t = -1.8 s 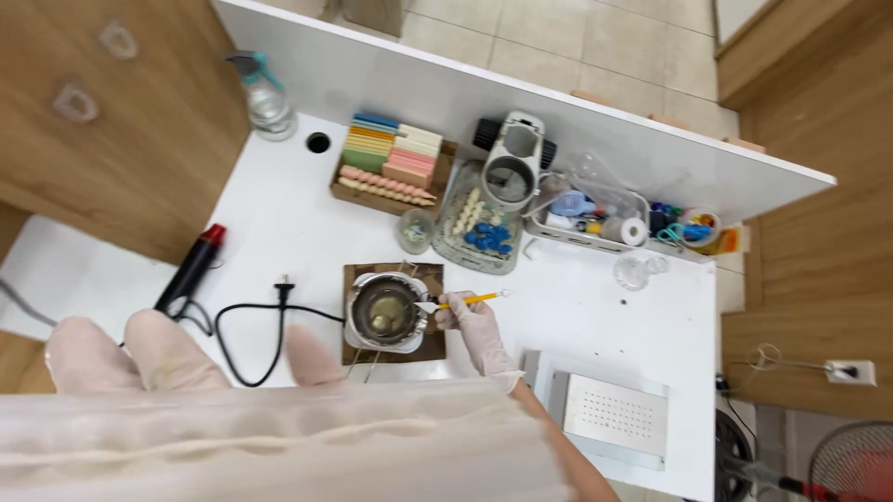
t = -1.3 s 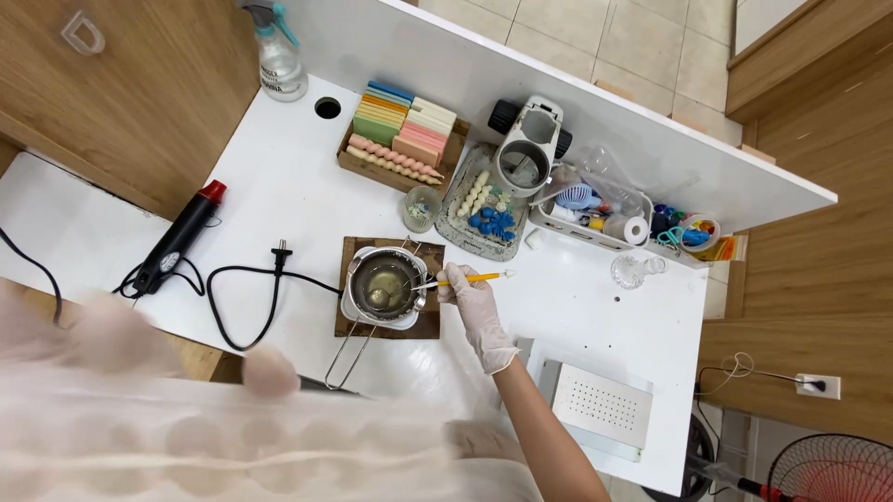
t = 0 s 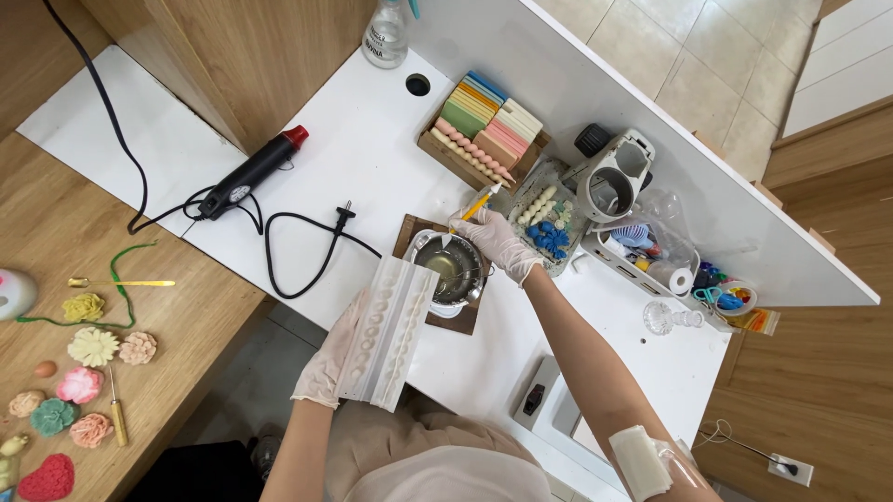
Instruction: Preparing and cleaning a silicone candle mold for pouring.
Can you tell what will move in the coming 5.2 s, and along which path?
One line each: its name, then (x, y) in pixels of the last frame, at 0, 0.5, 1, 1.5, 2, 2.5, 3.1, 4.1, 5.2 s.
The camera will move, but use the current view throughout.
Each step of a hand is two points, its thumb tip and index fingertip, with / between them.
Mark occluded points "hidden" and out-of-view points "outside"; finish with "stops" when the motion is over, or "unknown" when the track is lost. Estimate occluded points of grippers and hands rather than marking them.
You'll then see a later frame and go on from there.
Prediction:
translucent white silicone candle mold: (388, 333) (381, 337) (380, 342) (385, 333) (391, 342) (394, 339) (357, 328) (460, 217) (529, 214)
yellow-handled double-ended scraping tool: (473, 211) (480, 215) (492, 219) (490, 206) (452, 201) (505, 212) (563, 264) (638, 256) (585, 300)
left hand: (365, 294)/(389, 291) (361, 297)/(384, 294) (361, 300)/(386, 300) (369, 290)/(395, 297) (379, 298)/(402, 303) (378, 299)/(402, 301) (332, 291)/(366, 294) (412, 191)/(485, 148) (529, 246)/(538, 161)
right hand: (452, 223)/(453, 227) (462, 219)/(455, 220) (475, 220)/(469, 218) (469, 210)/(471, 214) (437, 216)/(451, 217) (485, 214)/(490, 222) (553, 259)/(546, 266) (625, 239)/(614, 232) (551, 277)/(550, 279)

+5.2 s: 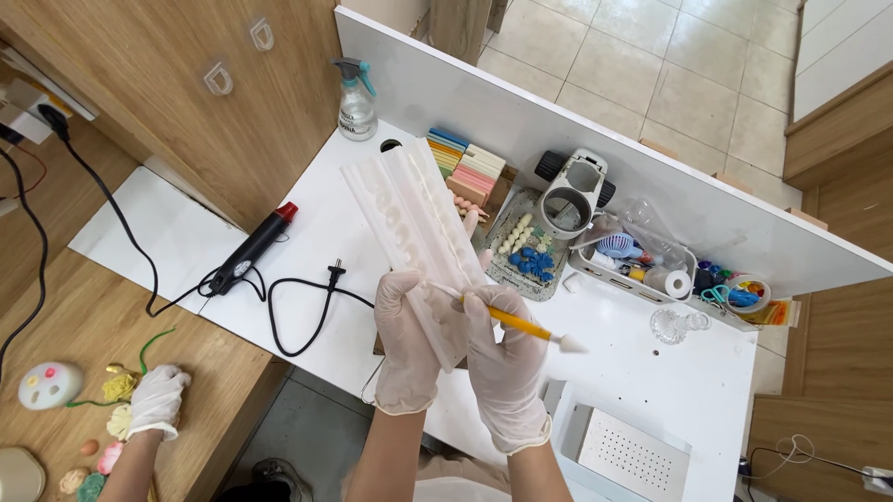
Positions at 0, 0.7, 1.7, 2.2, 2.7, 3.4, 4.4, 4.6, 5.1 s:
translucent white silicone candle mold: (423, 248) (445, 248) (434, 268) (435, 266) (434, 270) (435, 268) (427, 263) (426, 268) (427, 275)
yellow-handled double-ended scraping tool: (505, 318) (530, 304) (471, 304) (473, 306) (480, 312) (470, 315) (475, 315) (470, 316) (461, 327)
left hand: (412, 276)/(434, 201) (427, 262)/(467, 212) (403, 262)/(440, 262) (406, 261)/(431, 250) (396, 262)/(430, 255) (398, 259)/(430, 252) (391, 250)/(425, 244) (388, 256)/(424, 250) (391, 261)/(424, 258)
right hand: (469, 302)/(469, 304) (495, 291)/(491, 298) (454, 299)/(459, 293) (453, 301)/(461, 297) (459, 300)/(460, 298) (452, 308)/(456, 303) (455, 309)/(459, 303) (451, 310)/(455, 306) (446, 323)/(449, 317)

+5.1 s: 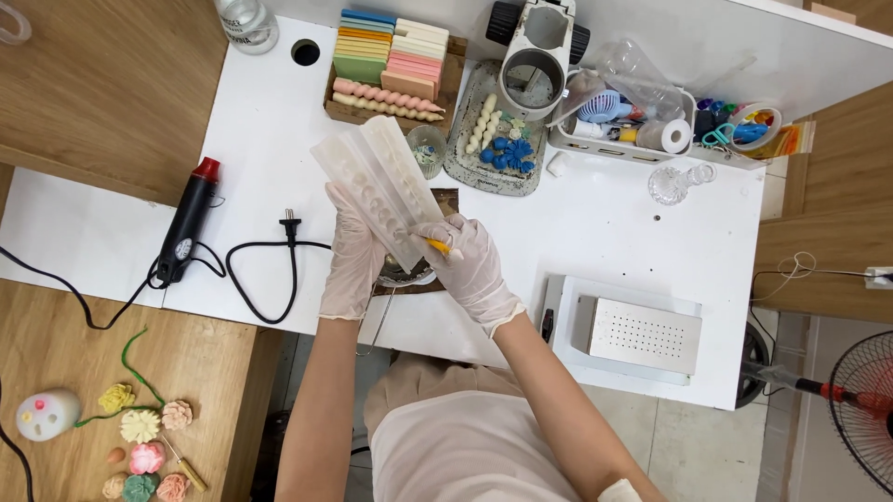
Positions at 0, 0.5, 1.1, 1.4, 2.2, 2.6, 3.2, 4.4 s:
translucent white silicone candle mold: (382, 192) (384, 199) (382, 190) (382, 191) (376, 185) (382, 187) (378, 187) (364, 181)
left hand: (330, 189)/(375, 170) (333, 194)/(373, 174) (335, 183)/(373, 171) (331, 182)/(373, 165) (329, 177)/(366, 163) (335, 178)/(373, 167) (329, 180)/(364, 164) (315, 180)/(351, 164)

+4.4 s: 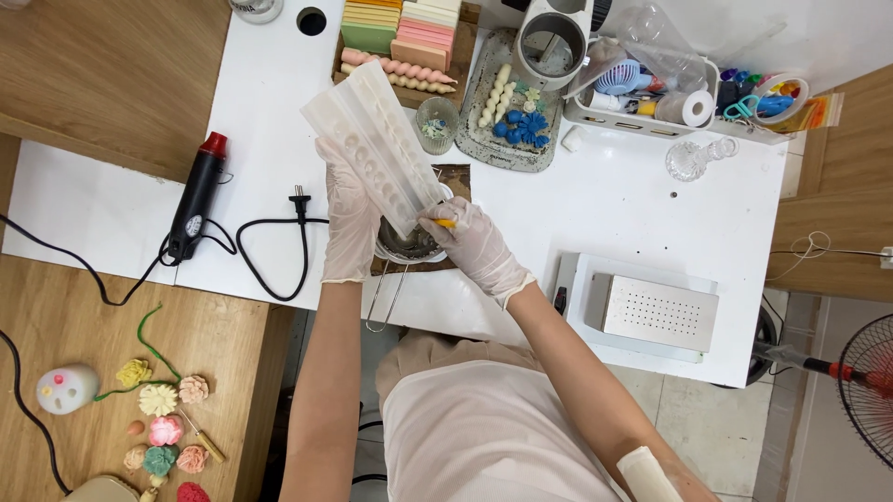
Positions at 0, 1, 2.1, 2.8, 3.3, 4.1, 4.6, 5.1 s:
translucent white silicone candle mold: (374, 148) (366, 145) (339, 171) (324, 208) (323, 218) (340, 171) (345, 182) (343, 182)
yellow-handled double-ended scraping tool: (444, 222) (442, 224) (498, 216) (484, 164) (492, 160) (478, 234) (469, 246) (468, 250)
left hand: (323, 146)/(359, 129) (300, 148)/(339, 122) (276, 181)/(305, 147) (252, 216)/(296, 169) (252, 219)/(299, 176) (347, 172)/(348, 143) (333, 193)/(354, 163) (347, 202)/(347, 169)
right hand: (424, 224)/(423, 216) (419, 224)/(418, 215) (477, 214)/(469, 209) (464, 171)/(456, 170) (468, 169)/(461, 165) (443, 225)/(446, 229) (440, 237)/(439, 239) (440, 241)/(442, 243)

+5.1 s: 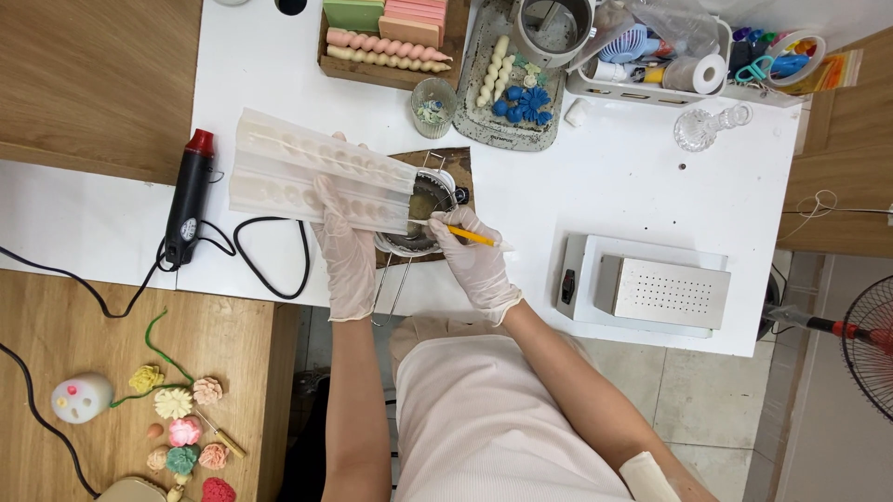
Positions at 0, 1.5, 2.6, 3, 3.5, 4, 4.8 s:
translucent white silicone candle mold: (324, 173) (332, 148) (335, 152) (336, 147) (331, 145) stops
yellow-handled double-ended scraping tool: (463, 233) (452, 226) (452, 230) (453, 231) (452, 225) (447, 231) (445, 230)
left hand: (330, 195)/(327, 157) (334, 190)/(326, 151) (336, 158)/(342, 125) (336, 153)/(348, 123) (332, 157)/(345, 129) (331, 153)/(336, 116) (333, 149)/(340, 114)
right hand: (433, 225)/(436, 227) (418, 220)/(418, 217) (419, 224)/(418, 221) (416, 226)/(417, 218) (419, 224)/(416, 215) stops

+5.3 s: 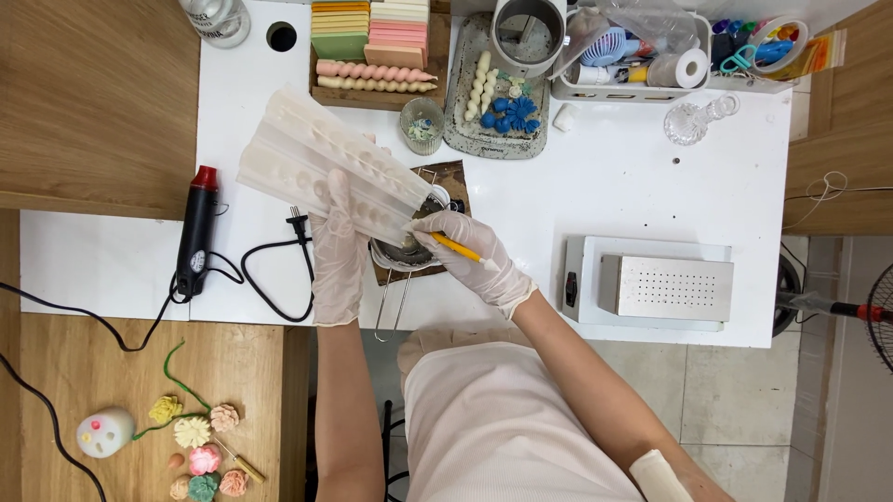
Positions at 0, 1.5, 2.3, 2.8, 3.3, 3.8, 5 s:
translucent white silicone candle mold: (332, 169) (311, 259) (384, 306) (373, 313) (366, 313) (367, 315) (348, 269)
yellow-handled double-ended scraping tool: (451, 244) (501, 181) (416, 130) (420, 125) (423, 118) (435, 109) (535, 140)
left hand: (337, 176)/(343, 144) (281, 249)/(299, 228) (376, 280)/(406, 270) (366, 282)/(397, 276) (359, 283)/(390, 272) (360, 285)/(391, 277) (323, 263)/(340, 248)
right hand: (419, 238)/(418, 229) (469, 186)/(472, 183) (397, 161)/(400, 162) (400, 151)/(399, 153) (402, 146)/(399, 145) (411, 130)/(409, 131) (510, 136)/(498, 139)

